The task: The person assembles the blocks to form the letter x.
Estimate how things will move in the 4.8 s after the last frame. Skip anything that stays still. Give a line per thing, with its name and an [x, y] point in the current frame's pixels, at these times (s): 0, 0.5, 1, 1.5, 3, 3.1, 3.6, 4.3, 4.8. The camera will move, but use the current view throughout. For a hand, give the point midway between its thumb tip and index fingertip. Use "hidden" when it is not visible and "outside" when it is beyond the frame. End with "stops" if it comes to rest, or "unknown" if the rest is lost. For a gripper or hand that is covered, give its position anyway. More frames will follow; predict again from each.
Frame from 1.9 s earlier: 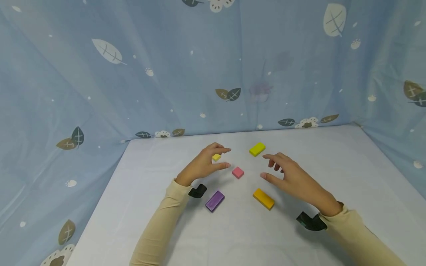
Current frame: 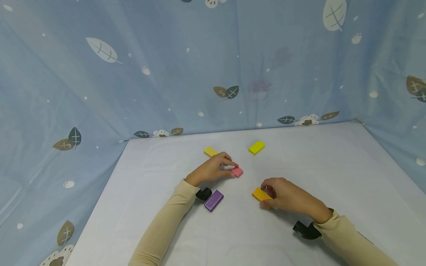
orange rectangular block: [262, 197] [262, 197] [262, 197] [262, 197] [262, 194] [262, 193] [261, 192] [259, 189] [257, 187]
right hand: [260, 202] [260, 203] [261, 204] [261, 204] [260, 200] [260, 200] [259, 198] [258, 195] [256, 193]

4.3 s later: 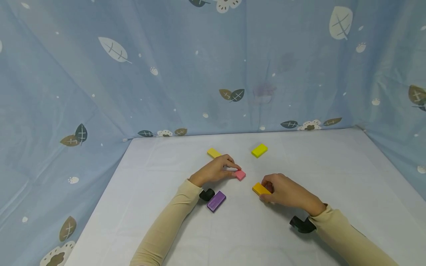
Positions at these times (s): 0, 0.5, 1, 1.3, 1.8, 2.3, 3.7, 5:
orange rectangular block: [262, 191] [260, 190] [259, 188] [258, 188] [257, 187] [255, 186] [252, 184] [250, 183]
right hand: [261, 197] [259, 195] [257, 193] [256, 193] [255, 192] [253, 191] [250, 188] [248, 188]

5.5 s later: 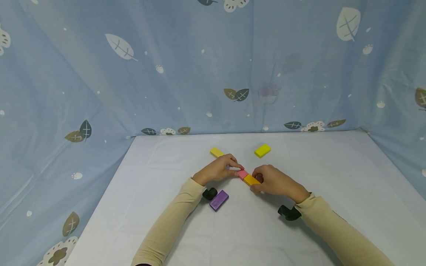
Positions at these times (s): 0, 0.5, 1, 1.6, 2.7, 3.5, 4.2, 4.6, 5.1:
right hand: [250, 187] [250, 187] [250, 187] [250, 185] [255, 174] [252, 175] [250, 177] stops

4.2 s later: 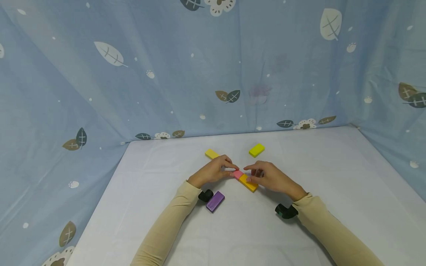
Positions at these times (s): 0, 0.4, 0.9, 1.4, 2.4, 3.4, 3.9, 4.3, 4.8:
left hand: [235, 174] [235, 174] [235, 174] [235, 174] [235, 174] [236, 175] [234, 169] [226, 165] [219, 170]

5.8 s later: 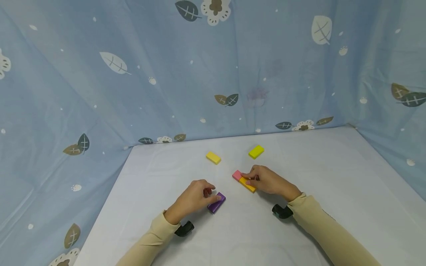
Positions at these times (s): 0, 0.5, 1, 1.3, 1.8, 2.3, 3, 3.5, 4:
purple rectangular block: [216, 202] [216, 202] [217, 201] [216, 200] [217, 197] [218, 195] [220, 191] [221, 188] [223, 186]
left hand: [217, 197] [219, 206] [218, 204] [218, 203] [217, 201] [218, 198] [220, 194] [221, 191] [223, 189]

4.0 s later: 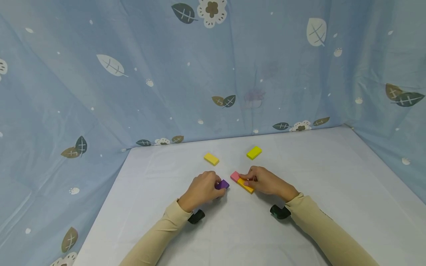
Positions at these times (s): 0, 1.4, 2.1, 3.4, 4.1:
left hand: [221, 190] [225, 187] [227, 188] stops

